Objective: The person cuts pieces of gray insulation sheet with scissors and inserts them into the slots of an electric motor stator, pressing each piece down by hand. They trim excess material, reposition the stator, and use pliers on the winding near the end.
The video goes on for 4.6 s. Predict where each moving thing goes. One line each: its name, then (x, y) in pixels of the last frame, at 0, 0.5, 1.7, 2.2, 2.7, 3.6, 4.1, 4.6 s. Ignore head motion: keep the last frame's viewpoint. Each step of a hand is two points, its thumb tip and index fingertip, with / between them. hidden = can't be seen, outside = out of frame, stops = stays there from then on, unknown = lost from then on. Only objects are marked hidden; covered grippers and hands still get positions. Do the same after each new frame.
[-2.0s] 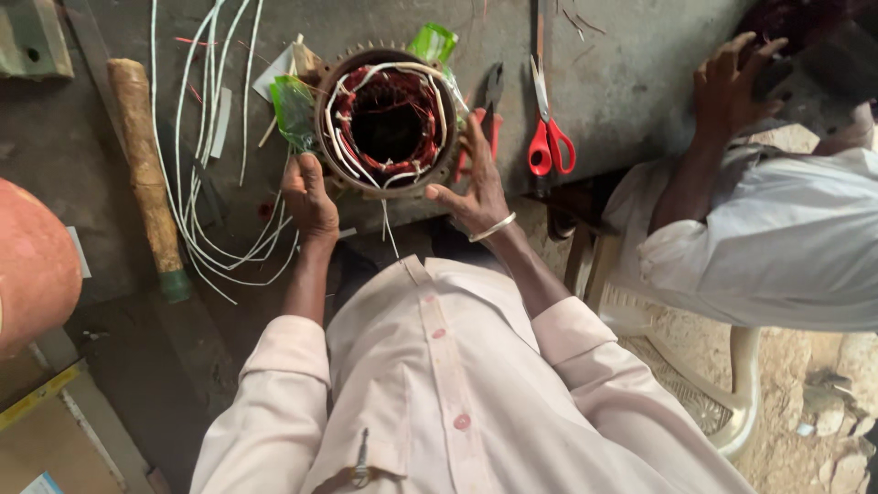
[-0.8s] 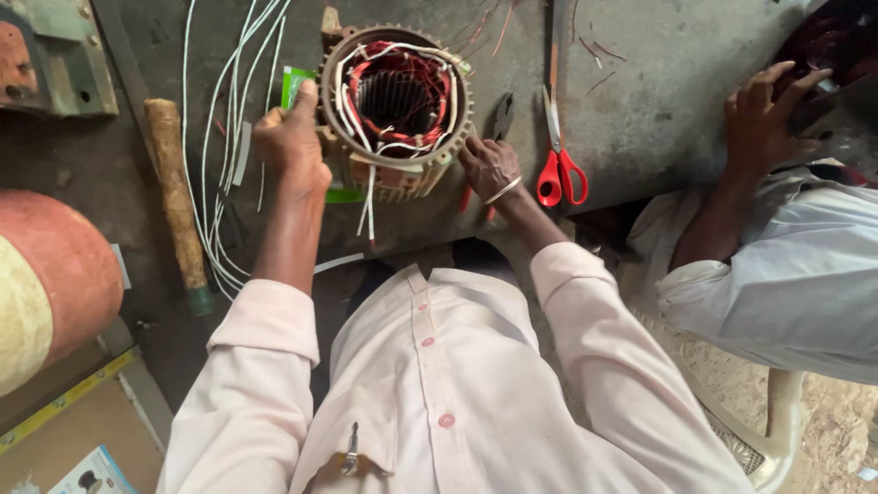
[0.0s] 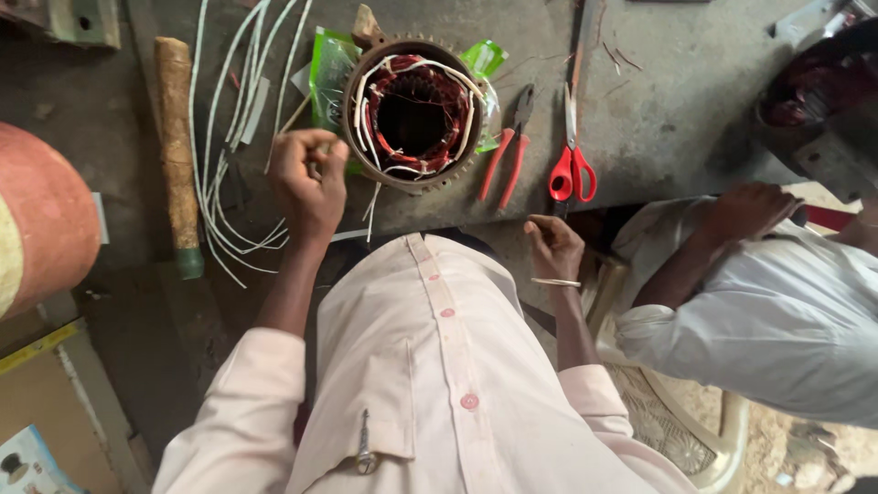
left hand: (342, 143)/(331, 141) (398, 126)/(402, 119) (420, 172)/(426, 155) (450, 88)/(447, 74) (336, 41)/(336, 47) (393, 160)/(401, 151) (472, 64)/(462, 39) unknown
right hand: (527, 221)/(532, 216) (406, 138)/(411, 137) (489, 145)/(479, 131) (471, 126)/(474, 132) (592, 151)/(578, 154) (457, 132)/(481, 79) (564, 182)/(568, 164) (594, 173)/(587, 145)

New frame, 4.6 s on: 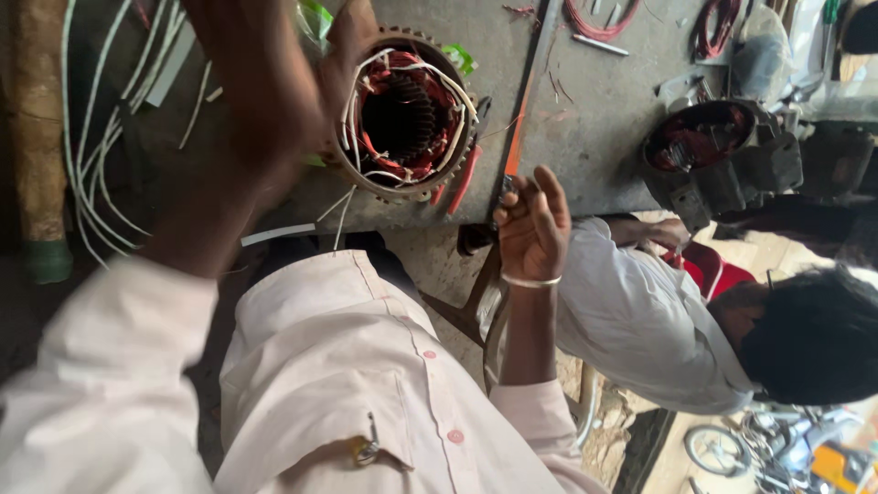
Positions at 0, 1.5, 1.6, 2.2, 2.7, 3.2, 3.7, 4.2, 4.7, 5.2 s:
red-handled pliers: (465, 158) (465, 158) (465, 158) (465, 158) (465, 158) (465, 158) (462, 146) (442, 275) (280, 278) (204, 282)
short white sleeve piece: hidden hidden hidden hidden hidden hidden hidden hidden (171, 137) (125, 195)
right hand: (545, 197)/(540, 170) (492, 97)/(535, 45) (493, 132)/(509, 95) (523, 181)/(514, 163) (394, 168)/(408, 151) (440, 203)/(452, 185) (409, 159)/(453, 131) (438, 290)/(432, 273) (320, 296)/(300, 284) (244, 286)/(211, 273)

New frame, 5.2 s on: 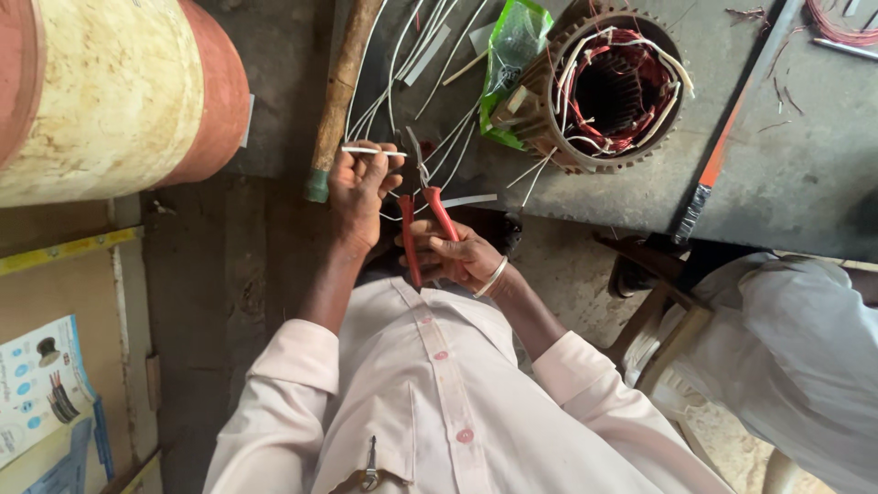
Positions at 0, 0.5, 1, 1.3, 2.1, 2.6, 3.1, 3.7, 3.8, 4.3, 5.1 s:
red-handled pliers: (424, 206) (426, 203) (430, 207) (438, 184) (442, 170) (454, 177) (474, 177) (475, 184) (474, 186) (461, 184) (462, 153)
short white sleeve piece: (373, 151) (380, 158) (369, 153) (371, 131) hidden hidden (438, 156) (437, 159) (440, 159) (461, 184) (493, 221)
left hand: (382, 152)/(377, 150) (393, 160)/(386, 155) (390, 155)/(381, 149) (398, 128)/(389, 127) (408, 124)/(400, 124) (418, 150)/(420, 146) (443, 171)/(452, 175) (444, 172)/(449, 180) (446, 171)/(450, 178) (439, 167)/(406, 176) (494, 212)/(510, 200)
right hand: (434, 239)/(409, 227) (433, 253)/(416, 227) (416, 249)/(430, 233) (422, 225)/(437, 210) (440, 215)/(447, 201) (471, 207)/(470, 198) (486, 205)/(514, 152) (483, 214)/(496, 170) (482, 215)/(493, 175) (462, 215)/(469, 206) (514, 242)/(513, 220)

